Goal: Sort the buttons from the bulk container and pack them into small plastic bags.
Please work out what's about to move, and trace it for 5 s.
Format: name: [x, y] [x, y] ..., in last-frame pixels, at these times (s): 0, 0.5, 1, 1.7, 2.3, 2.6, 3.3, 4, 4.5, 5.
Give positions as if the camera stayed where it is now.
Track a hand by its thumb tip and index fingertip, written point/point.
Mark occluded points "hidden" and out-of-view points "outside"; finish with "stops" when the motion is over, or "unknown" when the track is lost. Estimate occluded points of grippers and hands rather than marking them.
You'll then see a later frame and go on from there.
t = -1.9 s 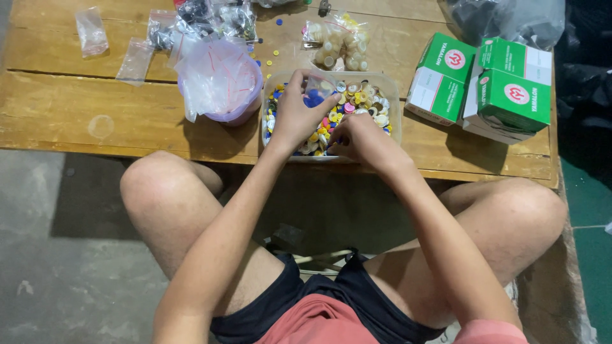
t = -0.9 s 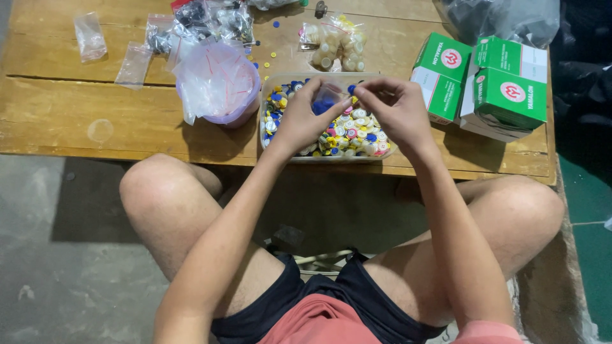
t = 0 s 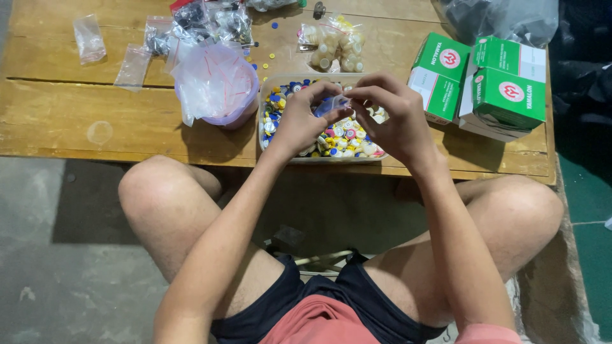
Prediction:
small clear bag of blue buttons: [331, 106] [332, 105] [337, 123] [329, 109] [308, 84] [308, 85] [304, 96] [304, 99] [306, 100] [309, 102]
left hand: [348, 112]/[344, 93] [352, 115]/[349, 91] [351, 139]/[361, 88] [357, 122]/[351, 90] [324, 70]/[328, 78] [316, 69]/[316, 70] [323, 91]/[302, 89] [308, 112]/[294, 89] [314, 113]/[300, 93] [316, 112]/[307, 93]
right hand: [354, 101]/[346, 93] [360, 93]/[346, 83] [345, 114]/[342, 110] [347, 110]/[345, 111] [347, 107]/[342, 105] [333, 131]/[330, 123] [332, 123]/[325, 112] [334, 105]/[322, 92] [325, 105]/[318, 98] [335, 110]/[338, 110]

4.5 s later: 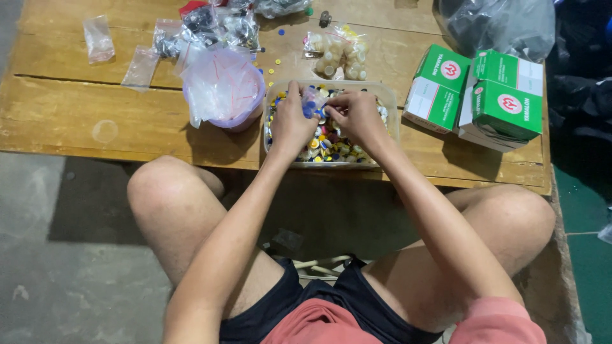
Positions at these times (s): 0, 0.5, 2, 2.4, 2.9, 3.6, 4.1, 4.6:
small clear bag of blue buttons: [312, 103] [314, 105] [327, 103] [310, 106] [311, 100] [319, 105] [320, 98] [324, 101]
left hand: [319, 116]/[306, 96] [321, 115]/[313, 96] [349, 107]/[343, 90] [316, 120]/[307, 102] [332, 110]/[316, 95] [322, 116]/[318, 96] [335, 104]/[325, 94] [338, 108]/[330, 95]
right hand: [329, 108]/[323, 102] [340, 114]/[342, 113] [344, 101]/[350, 111] [339, 128]/[338, 123] [348, 105]/[341, 117] [336, 114]/[330, 102] [345, 102]/[342, 110] [339, 102]/[343, 106]

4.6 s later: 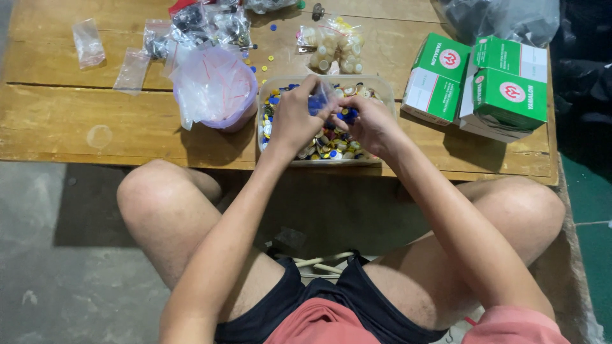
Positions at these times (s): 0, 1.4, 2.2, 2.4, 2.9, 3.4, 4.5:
small clear bag of blue buttons: [320, 99] [332, 112] [332, 109] [322, 97] [313, 95] [311, 93] [331, 109]
handful of blue buttons: [348, 116] [350, 99] hidden hidden hidden hidden hidden
left hand: [335, 105]/[327, 93] [353, 119]/[332, 112] [354, 115]/[334, 114] [346, 89]/[325, 92] [315, 67]/[315, 72] [331, 74]/[320, 76] [355, 119]/[345, 94]
right hand: [336, 100]/[341, 103] [365, 103]/[338, 81] [343, 89]/[342, 73] [361, 92]/[354, 92] [383, 140]/[380, 145] [368, 133]/[365, 126] [352, 98]/[340, 93]

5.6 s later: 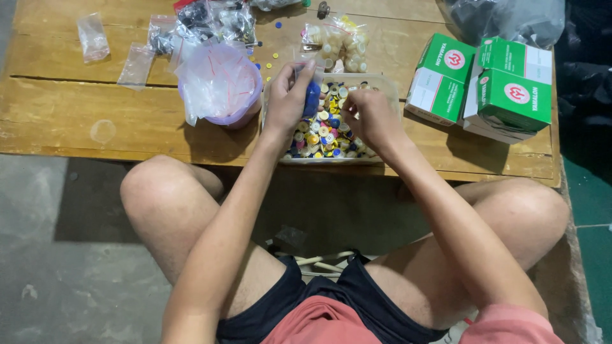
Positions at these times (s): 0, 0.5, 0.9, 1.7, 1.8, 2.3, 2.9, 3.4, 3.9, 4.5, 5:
small clear bag of blue buttons: [311, 92] [314, 97] [320, 99] [323, 102] [324, 101] [342, 106] [333, 99] [301, 78] [299, 79] [291, 91] [302, 93]
left hand: [313, 62]/[315, 70] [318, 68]/[321, 73] [328, 72]/[325, 76] [335, 77]/[329, 78] [339, 79]/[331, 79] [357, 114]/[357, 96] [338, 82]/[344, 81] [309, 66]/[293, 57] [312, 69]/[304, 66] [291, 77]/[295, 83] [304, 75]/[307, 82]
right hand: [349, 115]/[345, 116] [335, 116]/[334, 124] [361, 147]/[358, 142] [354, 145]/[350, 144] [355, 139]/[350, 136] [359, 82]/[359, 70] [375, 63]/[368, 58] [311, 140]/[299, 128] [349, 120]/[346, 110] [311, 152]/[305, 128] [345, 122]/[337, 116]

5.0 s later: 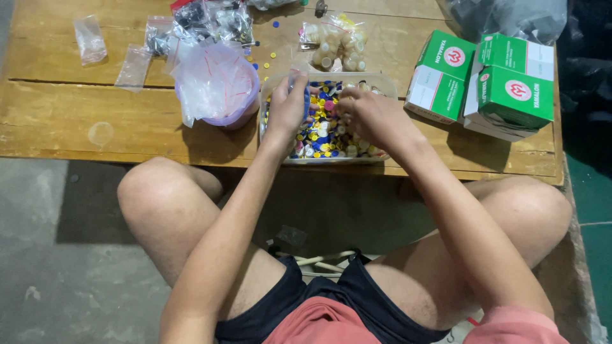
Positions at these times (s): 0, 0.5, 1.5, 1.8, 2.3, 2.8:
small clear bag of blue buttons: [302, 93] [301, 89] [304, 89] [307, 89] [310, 91] [327, 98]
left hand: [304, 74]/[308, 81] [307, 74]/[309, 77] [316, 82]/[310, 81] [321, 85]/[313, 83] [323, 86]/[316, 84] [343, 103]/[335, 81]
right hand: [345, 121]/[338, 115] [353, 131]/[368, 117] [343, 124]/[338, 120] [357, 125]/[357, 124] [349, 131]/[347, 129] [359, 90]/[355, 84]

